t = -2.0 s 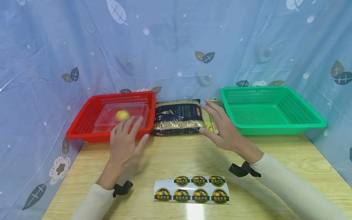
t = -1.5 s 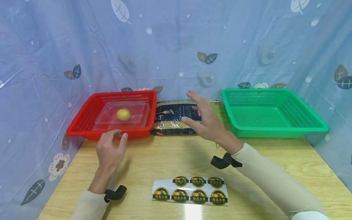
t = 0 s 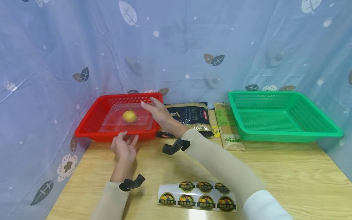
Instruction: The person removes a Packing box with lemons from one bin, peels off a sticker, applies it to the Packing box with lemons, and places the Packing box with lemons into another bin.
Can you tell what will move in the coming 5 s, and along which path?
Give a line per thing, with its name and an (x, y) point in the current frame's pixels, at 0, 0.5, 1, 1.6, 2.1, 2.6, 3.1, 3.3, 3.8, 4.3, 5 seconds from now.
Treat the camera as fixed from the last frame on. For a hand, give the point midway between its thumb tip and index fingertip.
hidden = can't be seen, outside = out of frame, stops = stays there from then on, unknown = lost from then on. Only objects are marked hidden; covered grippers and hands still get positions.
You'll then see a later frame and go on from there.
clear plastic box with a lemon: (128, 117) (128, 117) (128, 117) (125, 118) (122, 117) (121, 117) (121, 116) (121, 115) (126, 110) (136, 106) (144, 105)
right hand: (145, 99) (140, 104) (142, 109) (143, 116) (140, 117) (140, 113) (140, 113) (141, 112) (146, 106) (161, 97) (173, 94)

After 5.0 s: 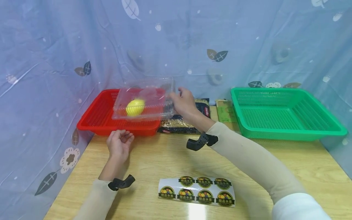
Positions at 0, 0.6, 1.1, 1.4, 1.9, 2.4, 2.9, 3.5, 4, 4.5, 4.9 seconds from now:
clear plastic box with a lemon: (145, 100) (156, 108) (168, 121) (173, 124) (184, 130) (191, 140) (194, 145) (196, 147) stops
left hand: (122, 131) (124, 134) (125, 134) (123, 132) (124, 131) (124, 131) (124, 131) (126, 131) (140, 139) (169, 167) (176, 181)
right hand: (174, 90) (187, 99) (197, 112) (203, 117) (215, 123) (221, 134) (222, 140) (224, 141) (230, 135) (223, 141) (200, 170)

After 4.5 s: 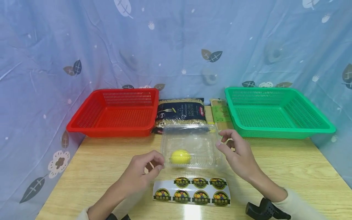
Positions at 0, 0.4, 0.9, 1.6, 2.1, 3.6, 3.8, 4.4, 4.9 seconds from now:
left hand: (163, 168) (171, 182) (173, 185) (174, 188) (173, 189) (172, 188) (172, 188) (171, 187) (170, 183)
right hand: (218, 140) (195, 170) (182, 184) (183, 187) (182, 185) (182, 185) (183, 185) (184, 184) (190, 180)

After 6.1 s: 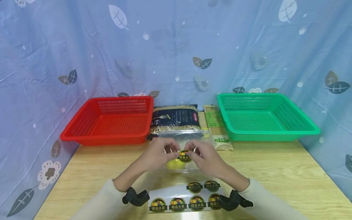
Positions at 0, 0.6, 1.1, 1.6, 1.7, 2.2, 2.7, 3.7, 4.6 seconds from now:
round black and gold sticker: (185, 156) (187, 145) stops
left hand: (180, 155) (182, 146) (182, 145) (182, 146) (182, 146) (182, 146) (182, 146) (178, 142) (158, 139)
right hand: (188, 153) (189, 142) (188, 142) (188, 141) (187, 141) (187, 141) (187, 138) (189, 134) (217, 128)

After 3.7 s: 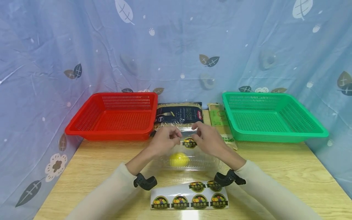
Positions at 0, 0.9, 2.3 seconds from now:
left hand: (181, 140) (161, 137) (160, 146)
right hand: (193, 133) (222, 128) (287, 122)

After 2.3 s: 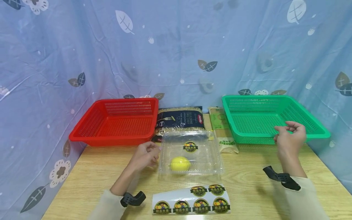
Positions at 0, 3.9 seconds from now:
clear plastic box with a lemon: (190, 153) (262, 108)
round black and gold sticker: (190, 147) (262, 101)
left hand: (161, 150) (240, 107)

